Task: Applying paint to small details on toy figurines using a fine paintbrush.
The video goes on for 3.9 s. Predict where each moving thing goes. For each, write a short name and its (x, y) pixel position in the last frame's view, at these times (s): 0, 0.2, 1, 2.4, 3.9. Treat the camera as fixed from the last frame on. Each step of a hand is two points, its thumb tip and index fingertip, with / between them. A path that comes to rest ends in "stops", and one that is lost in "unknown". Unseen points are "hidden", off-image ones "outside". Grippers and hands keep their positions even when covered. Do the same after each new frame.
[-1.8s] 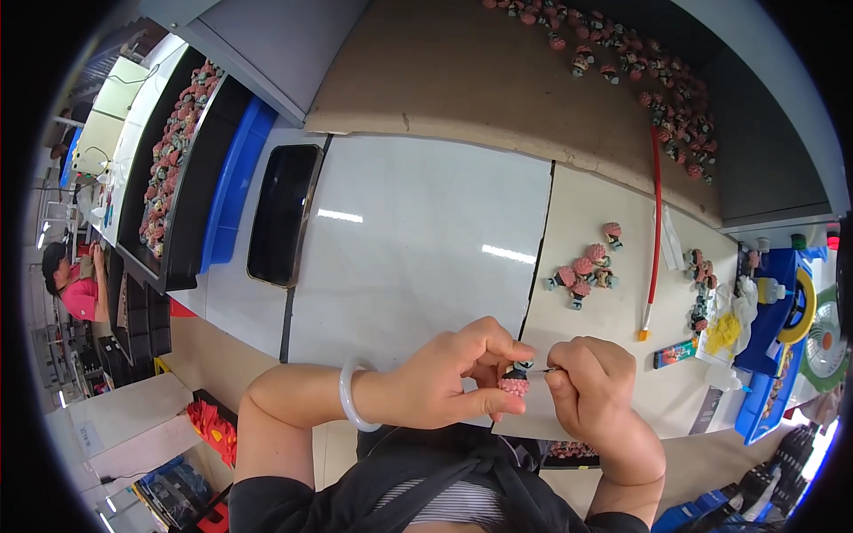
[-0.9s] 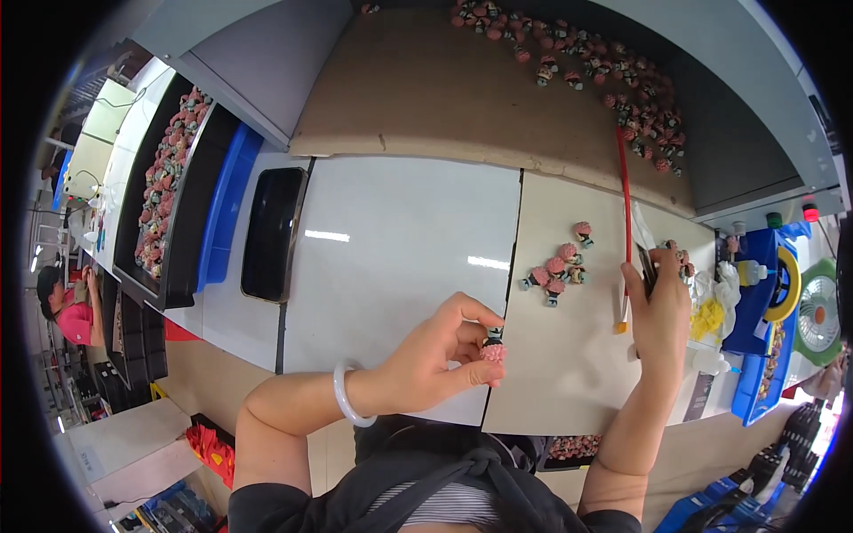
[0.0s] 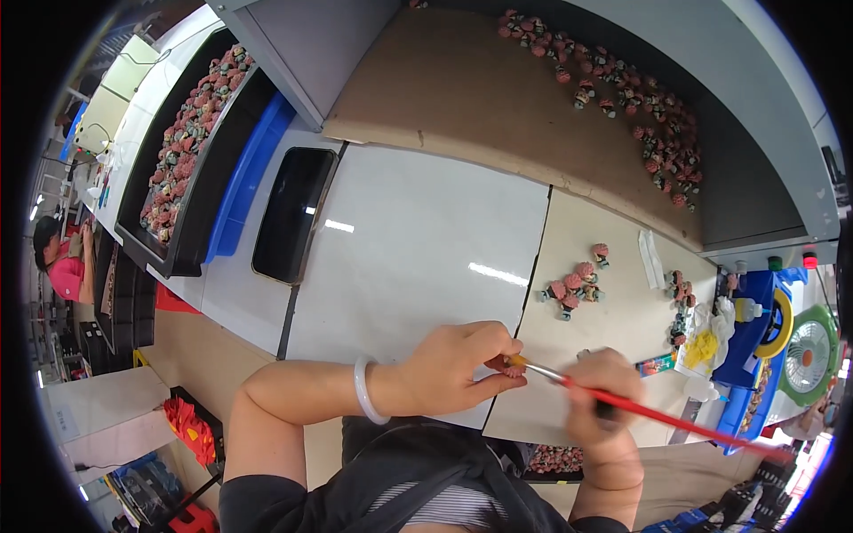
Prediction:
long red paintbrush: (646, 412) (680, 376) (640, 212) stops
small dark craft knife: (605, 408) (637, 379) (564, 359) (531, 375) (545, 375)
left hand: (510, 382)/(515, 347) (513, 376)/(508, 343) (508, 394)/(522, 344) (502, 406)/(521, 357) (506, 402)/(523, 348)
right hand: (565, 382)/(584, 376) (588, 350)/(600, 352) (555, 357)/(564, 351) (510, 385)/(536, 373) (518, 380)/(538, 366)

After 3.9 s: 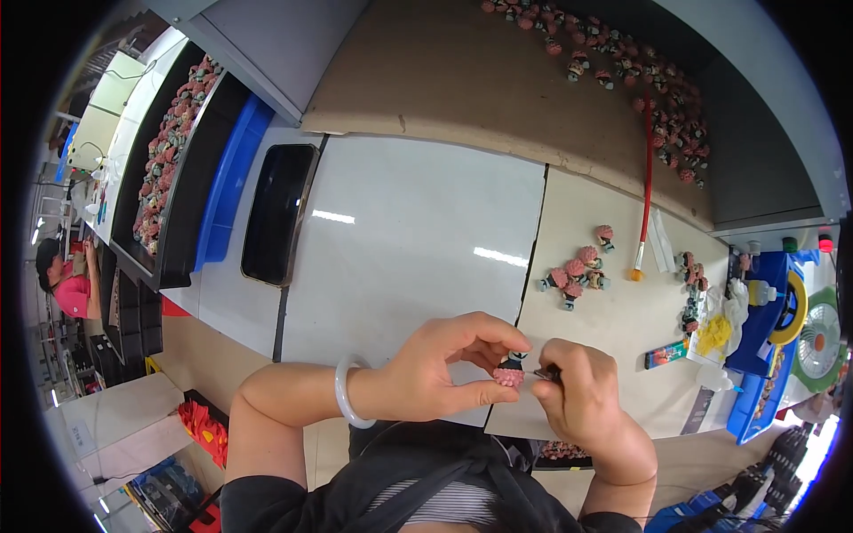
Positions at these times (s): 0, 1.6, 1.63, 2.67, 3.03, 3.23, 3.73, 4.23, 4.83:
pink-haired toy figurine: (510, 370) (511, 346) (513, 345) (512, 328) (519, 342) (519, 340) (504, 364) (505, 368) (506, 373)
long red paintbrush: (648, 195) (648, 195) (648, 195) (681, 424) (683, 213) (639, 217) (612, 230) stops
small dark craft knife: (548, 374) (668, 271) (668, 267) (617, 390) (651, 318) (649, 305) (539, 376) (526, 383) (526, 384)
left hand: (506, 404)/(522, 347) (507, 376)/(517, 326) (508, 373)/(519, 325) (509, 352)/(508, 316) (510, 363)/(521, 324) (512, 358)/(534, 331) (503, 341)/(525, 352) unknown
right hand: (518, 381)/(540, 364) (647, 271)/(658, 266) (649, 260)/(661, 256) (565, 349)/(582, 349) (641, 313)/(654, 311) (631, 312)/(646, 304) (509, 387)/(546, 375) (496, 396)/(536, 383) (505, 393)/(535, 370)

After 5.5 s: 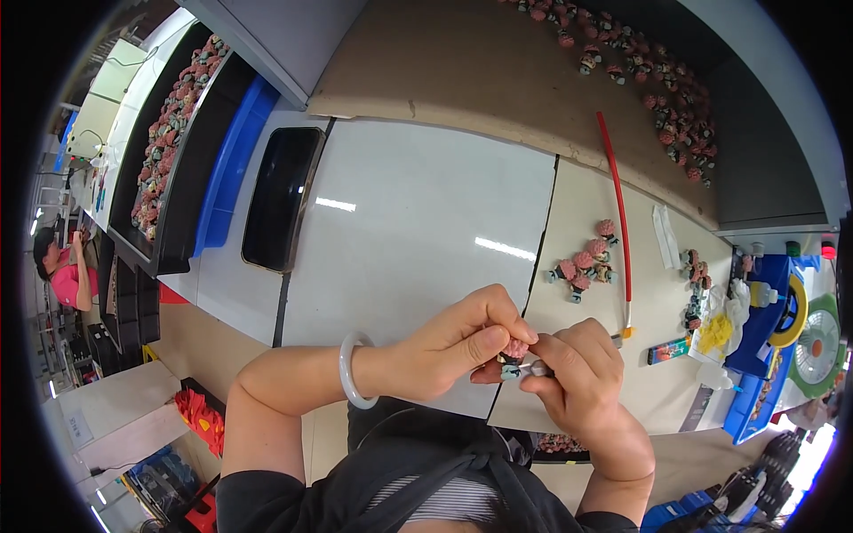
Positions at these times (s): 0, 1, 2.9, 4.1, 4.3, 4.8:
pink-haired toy figurine: (512, 358) (513, 359) (506, 337) hidden hidden hidden
long red paintbrush: (622, 223) (622, 223) (737, 345) (669, 226) (667, 232) (663, 238)
small dark craft knife: (538, 369) (542, 372) (650, 329) (642, 275) (633, 274) (626, 255)
left hand: (499, 335)/(517, 340) (503, 333)/(519, 340) (509, 357)/(509, 329) unknown
right hand: (512, 380)/(534, 343) (517, 386)/(535, 357) (631, 301)/(638, 304) (632, 279)/(646, 268) (627, 277)/(636, 269) (622, 261)/(627, 239)

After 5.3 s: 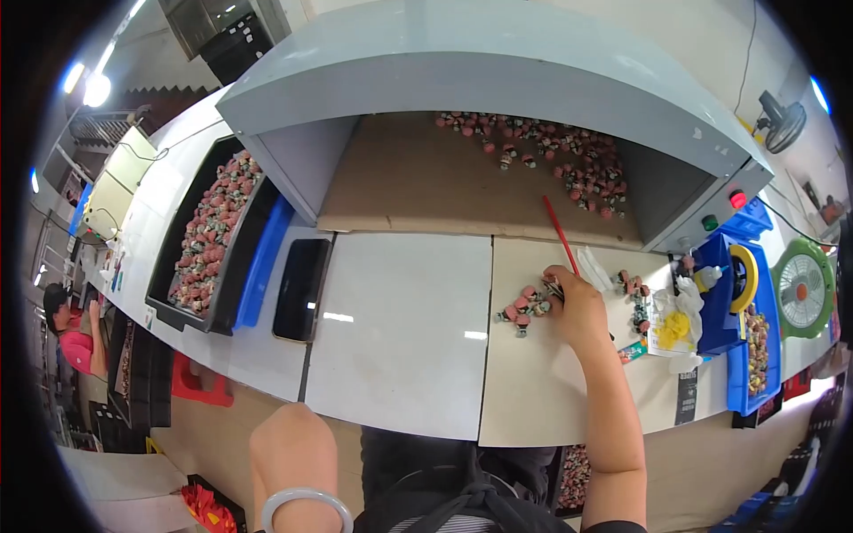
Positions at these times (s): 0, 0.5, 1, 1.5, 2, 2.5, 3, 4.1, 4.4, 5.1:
pink-haired toy figurine: (550, 282) (508, 343) (488, 353) (484, 351) (485, 360) (482, 360) (472, 343) (478, 353) stops
small dark craft knife: (556, 292) (541, 362) (527, 363) (532, 349) (508, 364) (505, 366) (517, 351) (509, 366) stops
right hand: (558, 297)/(551, 274) (508, 369)/(508, 328) (491, 378)/(489, 340) (522, 361)/(521, 344) (490, 374)/(513, 363) (489, 374)/(515, 368) (506, 352)/(514, 350) (487, 374)/(515, 370) stops

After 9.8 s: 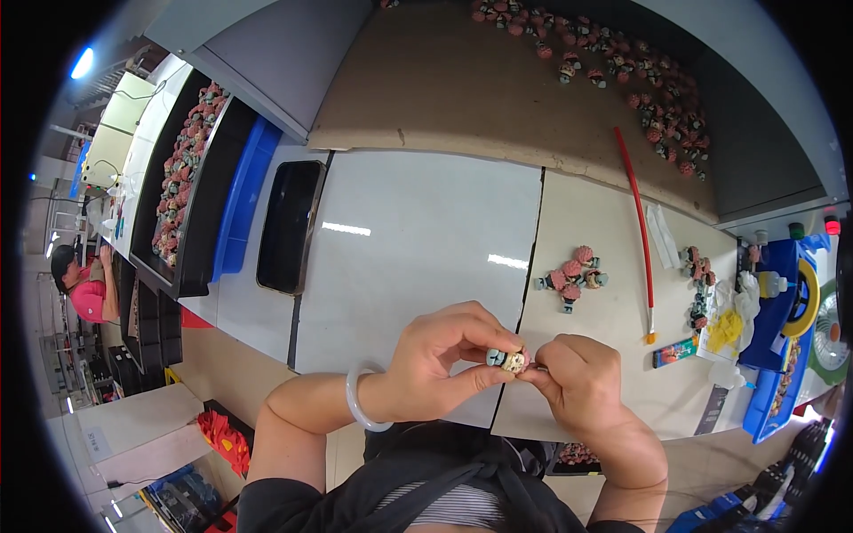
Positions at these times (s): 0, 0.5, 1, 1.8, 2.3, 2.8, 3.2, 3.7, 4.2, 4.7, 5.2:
pink-haired toy figurine: (508, 360) (509, 358) (510, 354) (519, 335) (510, 340) (519, 352) (524, 360) stops
long red paintbrush: (644, 233) (644, 233) (644, 233) (717, 378) (631, 231) (622, 229) stops
small dark craft knife: (537, 365) (541, 361) (540, 359) (667, 385) (648, 295) (555, 363) (545, 370) (546, 372) (546, 375) stops
left hand: (502, 376)/(515, 347) (502, 371)/(514, 347) (503, 368)/(514, 344) (513, 352)/(522, 326) (503, 358)/(513, 322) (509, 377)/(532, 323) (510, 386)/(538, 337) (511, 390)/(532, 343) stops
right hand: (516, 371)/(545, 368) (514, 367)/(553, 367) (517, 364)/(555, 362) (614, 353)/(617, 349) (643, 301)/(648, 296) (528, 370)/(554, 359) (517, 382)/(557, 369) (516, 387)/(560, 372) (516, 384)/(558, 375) stops

